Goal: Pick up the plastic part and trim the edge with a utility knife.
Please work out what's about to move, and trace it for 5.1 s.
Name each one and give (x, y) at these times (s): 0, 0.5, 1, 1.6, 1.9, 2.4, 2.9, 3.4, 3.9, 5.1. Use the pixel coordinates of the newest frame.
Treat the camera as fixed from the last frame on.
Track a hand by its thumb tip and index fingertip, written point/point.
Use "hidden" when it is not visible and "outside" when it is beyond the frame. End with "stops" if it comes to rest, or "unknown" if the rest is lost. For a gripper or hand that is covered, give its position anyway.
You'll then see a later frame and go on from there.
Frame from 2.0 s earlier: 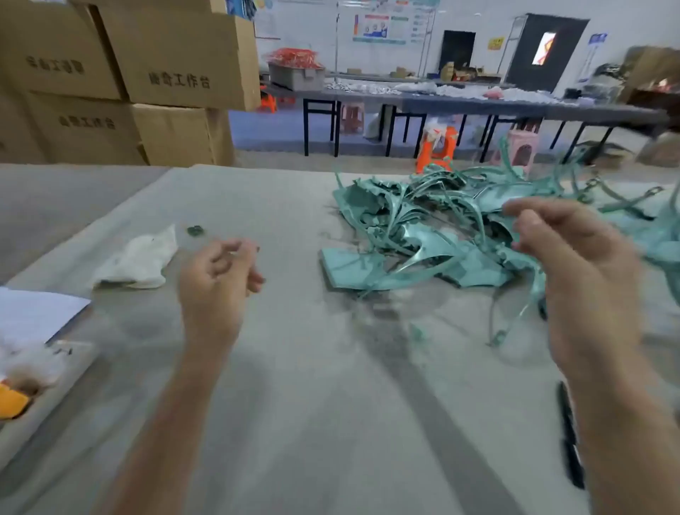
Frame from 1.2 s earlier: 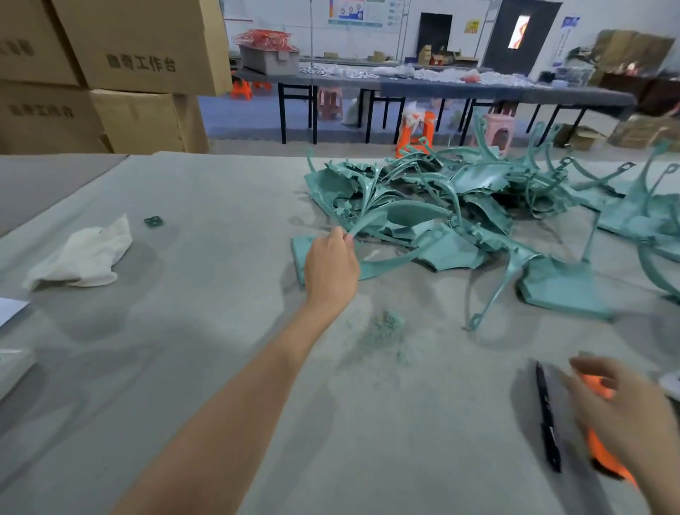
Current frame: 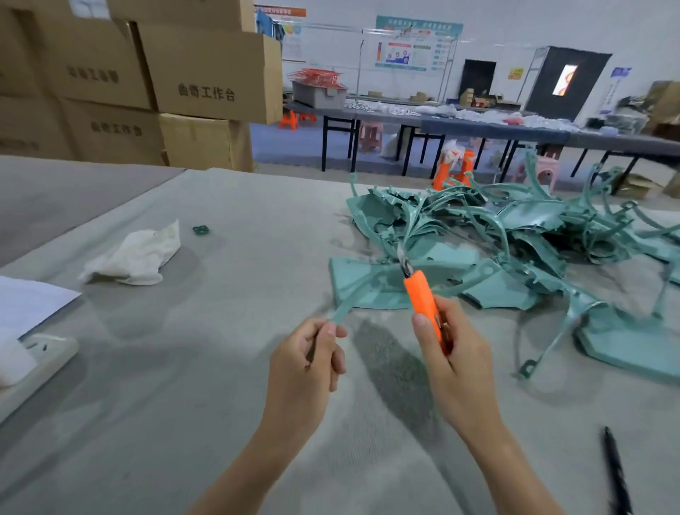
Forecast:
teal curved plastic part: (398, 276) (394, 263) (354, 274) (405, 299) (343, 285) (302, 294) (314, 306) (323, 305) (326, 312) (317, 311)
orange utility knife: (426, 308) (438, 318) (465, 335) (486, 338) (408, 349) (341, 359) (344, 370) (366, 377) (358, 385) (354, 374)
left hand: (324, 324)/(343, 338) (309, 304)/(335, 294) (243, 284)/(271, 306) (352, 343)/(325, 278) (354, 353)/(354, 309) (309, 327)/(311, 301) (313, 350)/(313, 320) (314, 359)/(318, 320) (323, 348)/(324, 321) (316, 344)/(315, 316)
right hand: (417, 316)/(415, 312) (432, 324)/(427, 310) (411, 324)/(437, 297) (436, 319)/(469, 368) (355, 341)/(374, 358) (353, 358)/(358, 378) (348, 370)/(358, 393) (396, 341)/(358, 368) (379, 342)/(352, 394) (353, 367)/(349, 361)

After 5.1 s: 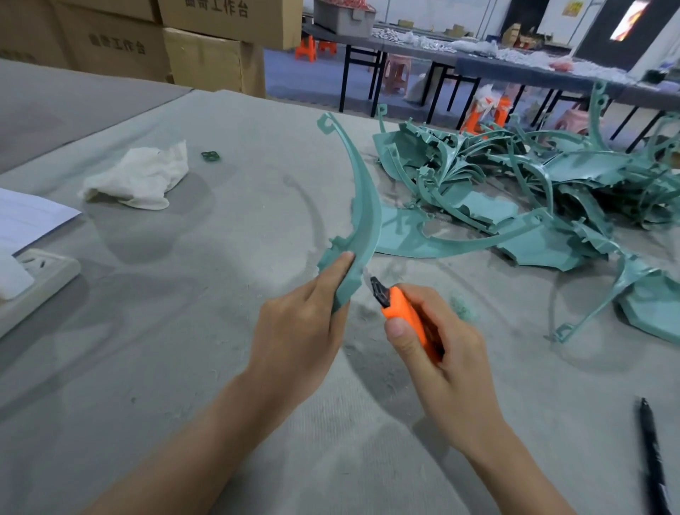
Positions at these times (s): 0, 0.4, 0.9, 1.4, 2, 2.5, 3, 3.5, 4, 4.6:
teal curved plastic part: (359, 242) (365, 245) (369, 251) (382, 251) (416, 262) (372, 242) (364, 242) (367, 250) (380, 252) (389, 255)
orange utility knife: (409, 323) (423, 314) (413, 310) (444, 324) (460, 322) (451, 316) (389, 321) (400, 321) (439, 300) (438, 301)
left hand: (342, 286)/(342, 255) (344, 290)/(344, 259) (353, 291)/(350, 259) (345, 299)/(362, 262) (366, 304)/(393, 269) (345, 279)/(347, 254) (337, 290)/(338, 292) (350, 285)/(349, 291) (365, 283)/(364, 266) (371, 286)/(368, 264)
right hand: (389, 315)/(381, 308) (410, 303)/(396, 299) (400, 298)/(389, 294) (391, 303)/(397, 326) (394, 327)/(423, 314) (450, 277)/(410, 295) (366, 320)/(374, 334) (376, 315)/(385, 337) (427, 289)/(415, 308) (421, 288)/(417, 312)

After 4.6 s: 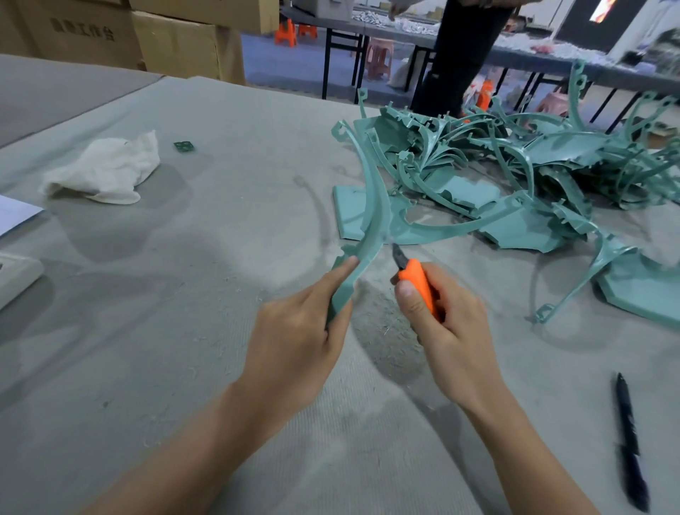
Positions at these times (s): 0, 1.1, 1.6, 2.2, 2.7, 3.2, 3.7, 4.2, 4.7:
teal curved plastic part: (368, 244) (372, 246) (359, 234) (347, 239) (349, 247) (346, 248) (345, 247) (348, 248) (360, 244)
orange utility knife: (419, 289) (446, 320) (425, 315) (392, 321) (394, 310) (392, 315) (386, 303) (382, 299) (400, 299)
left hand: (348, 276)/(347, 254) (316, 290)/(353, 257) (332, 275)/(334, 250) (328, 288)/(332, 255) (337, 289)/(334, 260) (335, 281)/(336, 257) (333, 281)/(334, 263) (338, 279)/(336, 265) (345, 271)/(340, 258)
right hand: (401, 276)/(399, 301) (401, 286)/(411, 309) (410, 289)/(390, 307) (369, 310)/(381, 339) (368, 299)/(387, 329) (367, 302)/(385, 335) (361, 289)/(376, 322) (357, 288)/(366, 317) (384, 281)/(387, 314)

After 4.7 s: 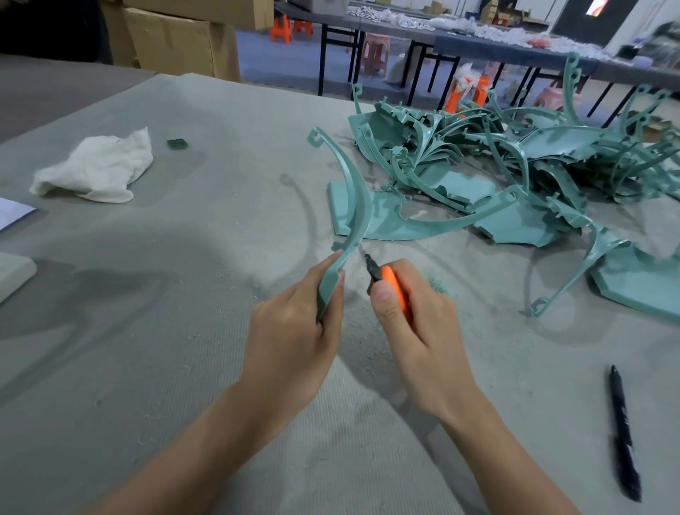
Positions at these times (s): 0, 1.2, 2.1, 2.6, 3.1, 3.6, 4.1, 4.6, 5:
teal curved plastic part: (353, 238) (364, 243) (369, 244) (390, 250) (385, 246) (366, 236) (376, 237) (375, 238) (386, 247)
orange utility knife: (393, 292) (401, 289) (406, 290) (437, 307) (428, 312) (404, 293) (416, 290) (414, 299) (432, 282)
left hand: (339, 265)/(333, 252) (345, 268)/(339, 292) (345, 268)/(340, 289) (345, 293)/(361, 261) (358, 288)/(362, 259) (344, 274)/(348, 252) (351, 278)/(356, 256) (350, 282)/(354, 258) (356, 291)/(360, 264)
right hand: (377, 274)/(381, 307) (379, 276)/(389, 305) (384, 273)/(394, 304) (443, 245)/(409, 286) (387, 285)/(386, 306) (379, 284)/(394, 310) (382, 279)/(408, 306) (384, 282)/(411, 314) (401, 266)/(425, 304)

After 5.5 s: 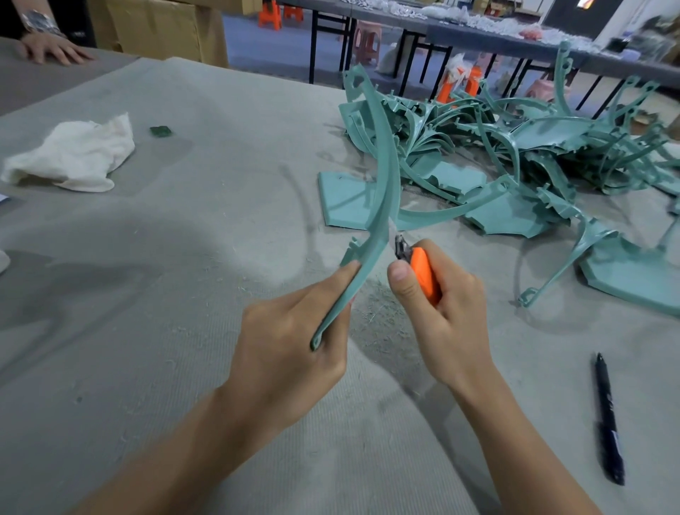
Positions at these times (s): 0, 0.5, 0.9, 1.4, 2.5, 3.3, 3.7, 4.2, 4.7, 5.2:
teal curved plastic part: (375, 239) (362, 235) (368, 236) (361, 230) (376, 247) (347, 231) (359, 234) (366, 236) (375, 240) (370, 237)
orange utility knife: (423, 274) (409, 281) (415, 277) (405, 280) (464, 283) (413, 320) (413, 315) (406, 320) (430, 306) (409, 275)
left hand: (343, 283)/(348, 257) (343, 279)/(347, 256) (344, 285)/(351, 258) (338, 279)/(345, 251) (308, 302)/(354, 262) (295, 288)/(327, 245) (309, 287)/(337, 250) (314, 285)/(338, 251) (319, 284)/(345, 254) (318, 288)/(339, 251)
right hand: (392, 258)/(416, 295) (377, 264)/(402, 302) (385, 262)/(405, 301) (374, 261)/(399, 295) (427, 244)/(419, 263) (401, 268)/(381, 319) (404, 249)/(387, 315) (395, 268)/(379, 330) (426, 238)/(398, 302) (417, 248)/(389, 291)

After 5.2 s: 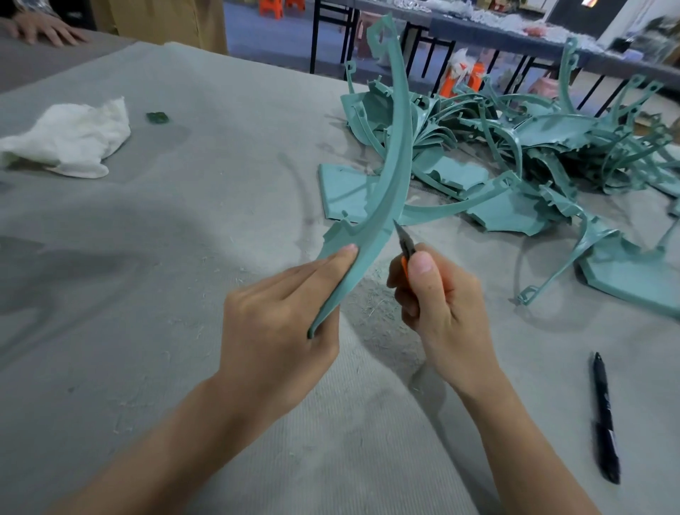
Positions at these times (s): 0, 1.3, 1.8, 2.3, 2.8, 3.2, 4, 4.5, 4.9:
teal curved plastic part: (372, 231) (381, 235) (374, 225) (377, 234) (386, 233) (396, 237) (402, 259) (416, 273) (422, 257)
orange utility knife: (412, 271) (431, 293) (420, 278) (431, 271) (444, 266) (446, 266) (480, 278) (526, 273) (538, 273)
left hand: (318, 282)/(341, 245) (335, 289)/(350, 260) (343, 275)/(348, 252) (340, 283)/(350, 258) (345, 279)/(353, 256) (363, 279)/(364, 261) (333, 304)/(377, 276) (353, 290)/(388, 285) (356, 278)/(306, 196)
right hand: (421, 244)/(390, 287) (433, 237)/(422, 295) (397, 257)/(404, 281) (403, 251)/(415, 283) (422, 245)/(429, 279) (422, 242)/(432, 277) (425, 254)/(442, 265) (514, 215)/(488, 226) (515, 221)/(499, 229)

